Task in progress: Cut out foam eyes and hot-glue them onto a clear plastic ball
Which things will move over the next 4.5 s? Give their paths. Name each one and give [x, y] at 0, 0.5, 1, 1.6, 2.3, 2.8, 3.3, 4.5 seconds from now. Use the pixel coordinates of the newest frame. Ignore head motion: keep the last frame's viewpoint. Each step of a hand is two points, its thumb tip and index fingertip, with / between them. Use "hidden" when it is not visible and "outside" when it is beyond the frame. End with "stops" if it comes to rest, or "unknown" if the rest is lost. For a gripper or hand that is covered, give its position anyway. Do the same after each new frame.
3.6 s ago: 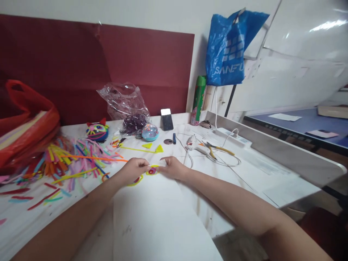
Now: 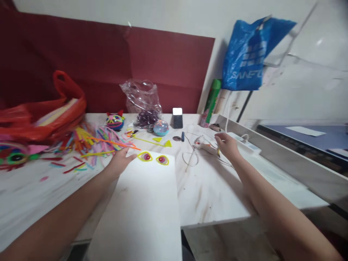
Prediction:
white sheet with two yellow-rimmed eyes: [144, 203] [150, 195] [151, 193] [152, 192] [154, 188] [154, 193] [159, 199] [161, 203]
right hand: [213, 137]/[212, 137] [164, 154]/[164, 153] [166, 155]/[166, 155] [166, 155]/[166, 153] [168, 152]/[167, 152] [166, 155]/[166, 154] [168, 157]/[171, 157] [172, 158]/[170, 159]

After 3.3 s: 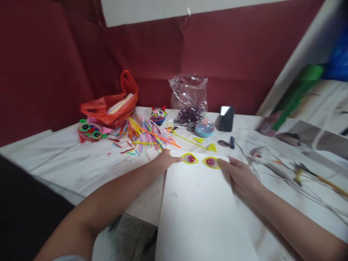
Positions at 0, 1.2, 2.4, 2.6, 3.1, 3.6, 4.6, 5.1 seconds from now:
long yellow pipe cleaner: [190, 141] [190, 141] [193, 149] [195, 152] [192, 148] [188, 144] [183, 152] [189, 153]
right hand: [216, 161]/[218, 161] [219, 163]/[215, 163] [209, 167]/[207, 170] [209, 178]/[214, 181] [217, 170]/[218, 175] [214, 159]/[212, 163] [205, 169]/[204, 172] [210, 166]/[210, 172]

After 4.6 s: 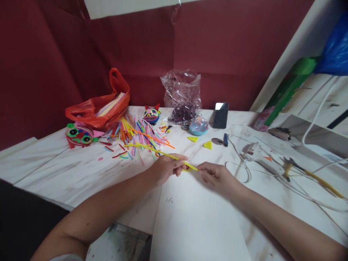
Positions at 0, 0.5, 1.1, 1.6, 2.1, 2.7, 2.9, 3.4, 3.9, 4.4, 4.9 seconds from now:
white sheet with two yellow-rimmed eyes: [196, 214] [196, 214] [196, 214] [196, 214] [195, 201] [190, 210] [190, 207] [192, 204] [190, 206] [189, 207] [191, 204]
long yellow pipe cleaner: [175, 158] [182, 157] [182, 150] [196, 145] [202, 142] stops
left hand: [185, 162]/[186, 161] [168, 145]/[167, 148] [156, 137]/[152, 141] unknown
right hand: [198, 172]/[198, 175] [204, 169]/[204, 174] [206, 162]/[215, 169] [214, 151]/[213, 148] [220, 153]/[216, 153] [211, 166]/[210, 167] [211, 170]/[212, 168] [205, 162]/[207, 165] [203, 164]/[207, 167] [199, 168]/[200, 173] [202, 166]/[203, 169]

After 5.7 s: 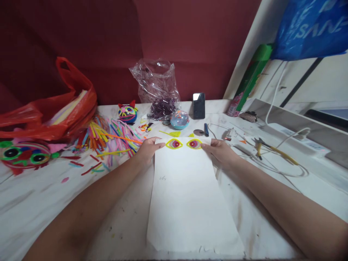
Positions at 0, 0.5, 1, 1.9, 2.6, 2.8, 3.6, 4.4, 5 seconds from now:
white sheet with two yellow-rimmed eyes: [188, 188] [194, 192] [199, 196] [176, 190] [188, 191] [189, 192] [192, 196] [192, 222] [178, 211]
long yellow pipe cleaner: [171, 135] [171, 135] [171, 135] [171, 135] [171, 135] [171, 135] [171, 135] [171, 135] [180, 138]
left hand: [168, 145]/[164, 142] [171, 146]/[165, 144] [177, 150]/[172, 147] [166, 146]/[160, 143] [170, 146]/[162, 143] [170, 147]/[163, 144] [172, 149]/[166, 146] [184, 165]/[183, 169] [170, 156]/[168, 158]
right hand: [200, 145]/[200, 146] [202, 141]/[202, 139] [187, 147]/[186, 148] [220, 151]/[220, 151] [197, 151]/[196, 149] [196, 150]/[195, 148] [200, 147]/[199, 147] [190, 165]/[189, 168] [208, 148]/[204, 149]

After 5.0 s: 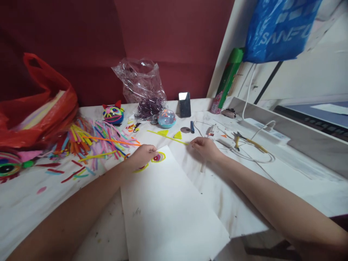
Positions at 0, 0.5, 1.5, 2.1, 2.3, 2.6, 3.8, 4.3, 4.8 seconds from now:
white sheet with two yellow-rimmed eyes: [166, 207] [165, 208] [160, 189] [163, 186] [160, 189] [161, 193] [166, 219] stops
long yellow pipe cleaner: [167, 137] [164, 134] [156, 139] stops
small metal scissors: hidden hidden hidden hidden [244, 146] [247, 142] [167, 157] [166, 157] [163, 160]
left hand: [158, 155]/[156, 157] [161, 149]/[161, 152] [152, 139]/[149, 144] [156, 142]/[153, 144] [156, 143]/[153, 145] unknown
right hand: [193, 145]/[190, 146] [183, 144]/[184, 147] [239, 133]/[242, 132] [235, 136]/[230, 137] [251, 156]/[244, 153] [253, 147]/[253, 145] [173, 152]/[172, 162] [169, 158]/[171, 165] [168, 165]/[165, 163]

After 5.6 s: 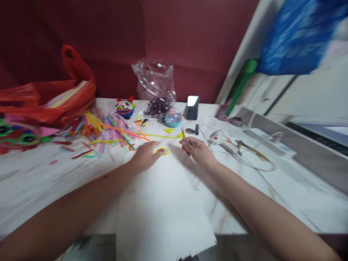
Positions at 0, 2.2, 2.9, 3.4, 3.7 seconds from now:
white sheet with two yellow-rimmed eyes: [162, 194] hidden [155, 197] stops
small metal scissors: [185, 141] [181, 144] [175, 155] [173, 155] [172, 155]
right hand: [177, 144]/[178, 148] [176, 150]/[175, 148] [176, 162]/[181, 163] [174, 164]/[183, 166] [174, 163]/[184, 165]

